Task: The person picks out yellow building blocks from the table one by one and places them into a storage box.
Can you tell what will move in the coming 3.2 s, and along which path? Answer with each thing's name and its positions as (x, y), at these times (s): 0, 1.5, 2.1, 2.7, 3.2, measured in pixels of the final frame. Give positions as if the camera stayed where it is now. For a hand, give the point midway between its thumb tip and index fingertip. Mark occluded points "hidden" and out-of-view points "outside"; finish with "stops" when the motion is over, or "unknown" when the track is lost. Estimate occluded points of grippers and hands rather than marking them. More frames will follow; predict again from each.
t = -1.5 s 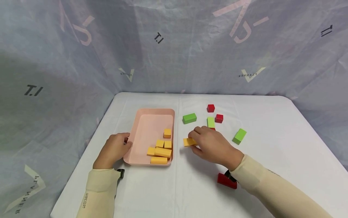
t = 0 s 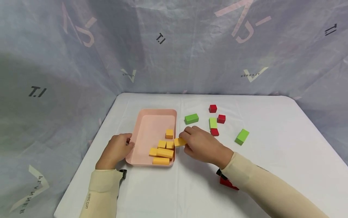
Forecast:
yellow rectangular block: (180, 142) (171, 140) (165, 143) stops
right hand: (184, 143) (174, 142) (168, 143) (164, 144) (165, 144)

